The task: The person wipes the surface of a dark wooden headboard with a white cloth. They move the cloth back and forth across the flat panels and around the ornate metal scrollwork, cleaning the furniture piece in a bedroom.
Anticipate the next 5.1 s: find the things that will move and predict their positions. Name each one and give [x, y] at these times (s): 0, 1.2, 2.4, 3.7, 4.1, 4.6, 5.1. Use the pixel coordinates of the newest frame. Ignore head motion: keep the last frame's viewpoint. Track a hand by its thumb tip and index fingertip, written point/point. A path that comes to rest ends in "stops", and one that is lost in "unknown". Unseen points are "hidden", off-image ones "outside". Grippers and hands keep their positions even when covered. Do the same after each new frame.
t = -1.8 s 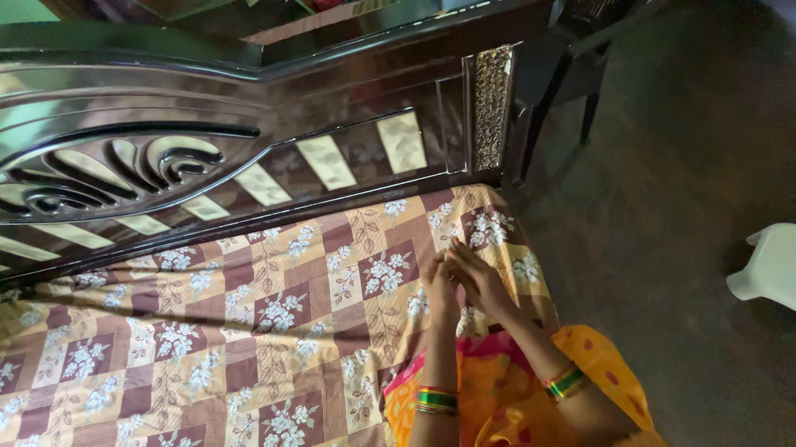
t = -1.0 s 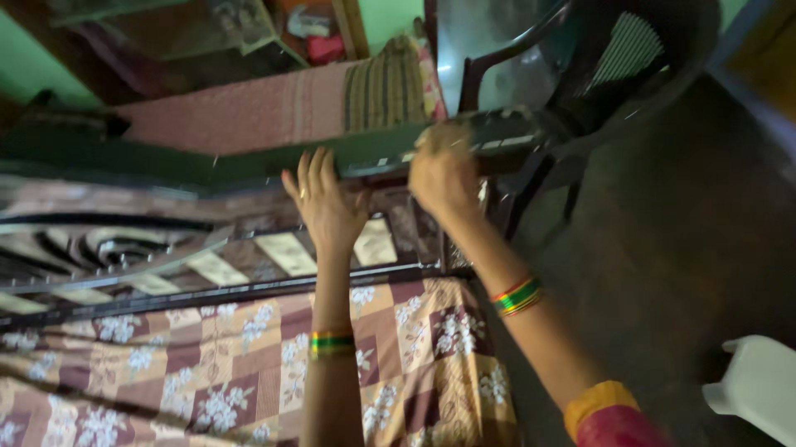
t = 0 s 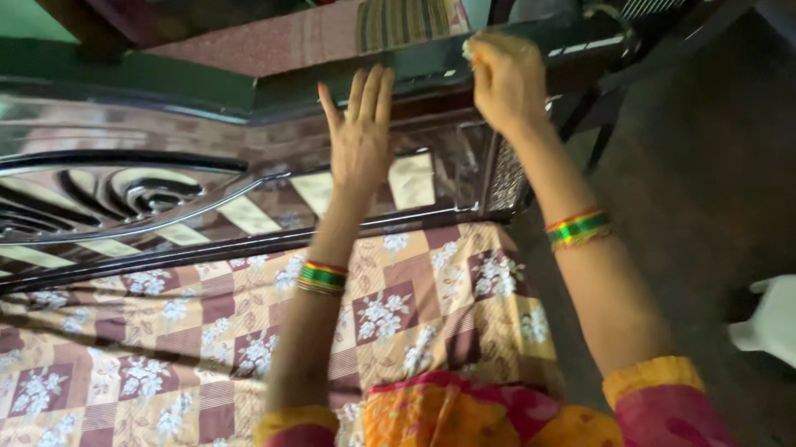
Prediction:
small white cloth: [469, 50] [399, 75] [463, 45] [472, 55] [444, 71] [415, 87] [434, 88]
left hand: [373, 127]/[386, 72] [242, 132]/[240, 88] [245, 139]/[216, 92] [352, 139]/[273, 100] [339, 119]/[291, 94] [339, 148]/[288, 93] [323, 163]/[286, 94]
right hand: [475, 55]/[470, 44] [406, 80]/[400, 74] [462, 50]/[467, 47] [475, 59]/[476, 57] [329, 109]/[325, 95] [408, 126]/[411, 93] [441, 112]/[433, 91]

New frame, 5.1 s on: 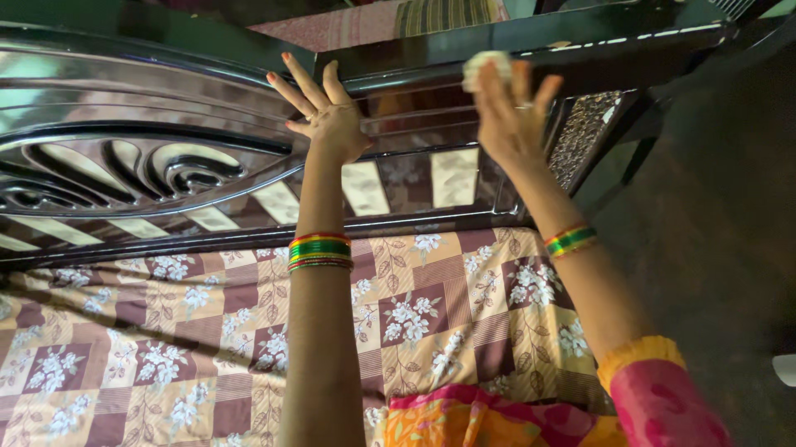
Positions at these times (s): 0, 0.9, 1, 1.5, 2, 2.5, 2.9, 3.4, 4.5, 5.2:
small white cloth: [485, 68] [568, 99] [584, 107] [486, 122] [386, 145] [451, 144] [354, 173] [450, 151] [507, 182] [343, 197]
left hand: [358, 142]/[325, 64] [342, 136]/[321, 63] [342, 136]/[321, 63] [342, 135]/[321, 63] [346, 136]/[319, 67] [344, 134]/[321, 64] [350, 135]/[326, 64] [346, 131]/[323, 63] [380, 120]/[322, 64] [340, 191]/[336, 180]
right hand: [489, 96]/[485, 71] [515, 131]/[556, 100] [522, 122]/[582, 102] [444, 144]/[467, 120] [397, 159]/[394, 150] [464, 161]/[455, 150] [358, 183]/[352, 174] [453, 157]/[456, 154] [517, 187]/[520, 177] [365, 130]/[362, 100]

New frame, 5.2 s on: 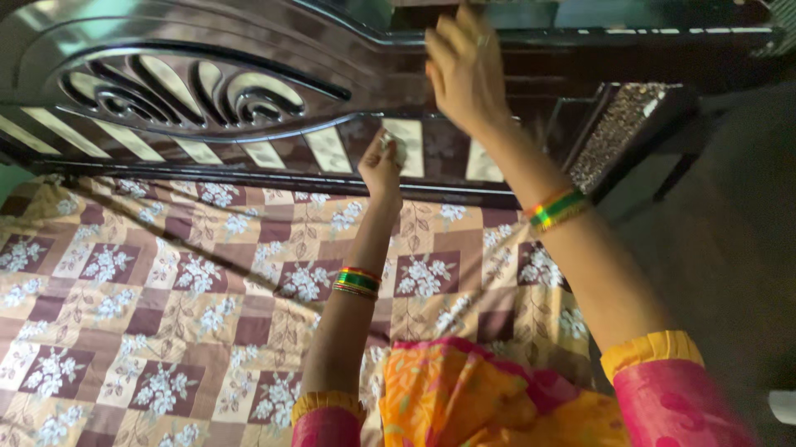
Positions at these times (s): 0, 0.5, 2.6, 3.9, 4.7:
small white cloth: [389, 145] [383, 58] [329, 18] [310, 14] [388, 57]
left hand: [389, 139]/[387, 129] [425, 78]/[368, 51] [346, 47]/[308, 28] [352, 21]/[284, 3] [439, 70]/[365, 45]
right hand: [428, 79]/[432, 51] [412, 38]/[448, 6] unknown

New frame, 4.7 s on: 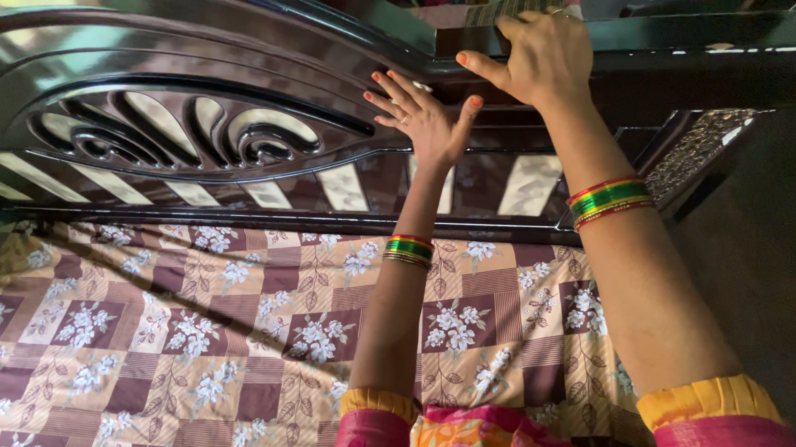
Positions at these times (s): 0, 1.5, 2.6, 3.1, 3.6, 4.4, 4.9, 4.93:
small white cloth: [422, 87] [442, 155] [699, 65] [615, 47] [596, 76] outside outside outside
left hand: [482, 101]/[394, 73] [447, 176]/[445, 152] [525, 144]/[507, 38] [519, 149]/[488, 37] [498, 146]/[497, 37] [499, 143]/[497, 33] [490, 139]/[499, 33] [490, 139]/[500, 33]
right hand: [467, 63]/[510, 30] [462, 90]/[497, 37] [692, 82]/[718, 46] [596, 78]/[604, 51] [586, 103]/[596, 82] [783, 120]/outside [795, 120]/[788, 103] outside

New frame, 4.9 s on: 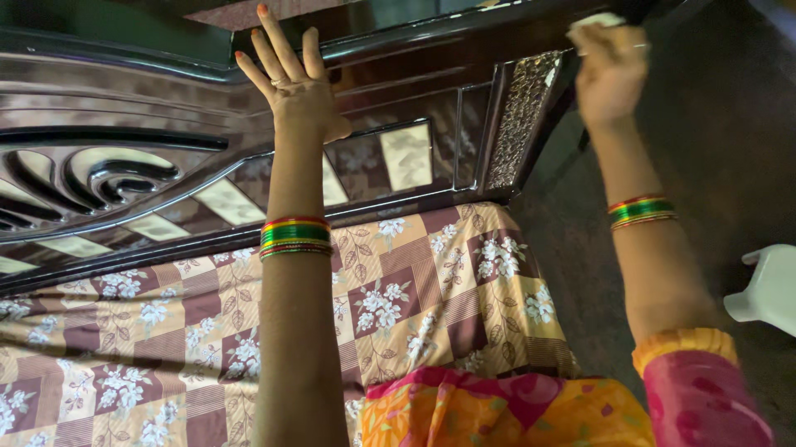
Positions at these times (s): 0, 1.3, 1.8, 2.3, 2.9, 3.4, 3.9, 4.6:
small white cloth: [597, 22] [475, 82] [483, 113] [448, 118] [456, 134] [454, 185] [442, 155] [453, 120]
left hand: [334, 127]/[304, 29] [339, 120]/[311, 27] [343, 123]/[312, 30] [344, 120]/[305, 27] [333, 62]/[296, 24] [330, 77]/[299, 22] [311, 80]/[296, 28] [327, 80]/[298, 23]
right hand: [587, 47]/[573, 32] [482, 91]/[474, 80] [480, 126]/[475, 117] [448, 137]/[442, 123] [460, 147]/[452, 131] [459, 191]/[452, 182] [446, 155]/[442, 149] [459, 128]/[460, 115]

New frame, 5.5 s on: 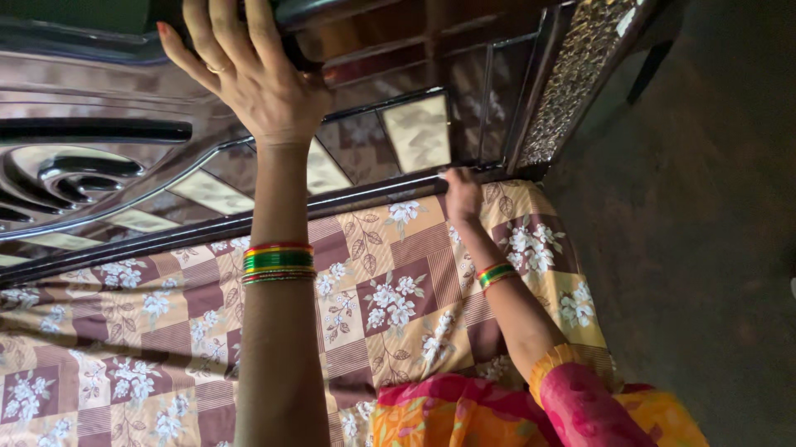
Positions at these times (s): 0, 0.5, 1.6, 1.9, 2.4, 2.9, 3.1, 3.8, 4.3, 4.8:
small white cloth: [444, 174] [383, 188] [585, 276] [562, 277] [544, 293] [597, 276] [639, 244] outside [219, 24] [252, 26]
left hand: [292, 56]/outside [290, 49]/outside [439, 167]/[399, 132] [559, 287]/[548, 263] [547, 287]/[539, 276] [617, 260]/[602, 240] [651, 264]/[641, 232] [204, 80]/outside [198, 68]/outside [215, 88]/[113, 3]
right hand: [452, 179]/[448, 176] [382, 201]/[380, 197] [599, 270]/[591, 261] [578, 273]/[575, 256] [570, 307]/[572, 291] [603, 256]/[600, 244] [630, 249]/[634, 237] outside [241, 46]/[222, 32] [274, 41]/[262, 29]

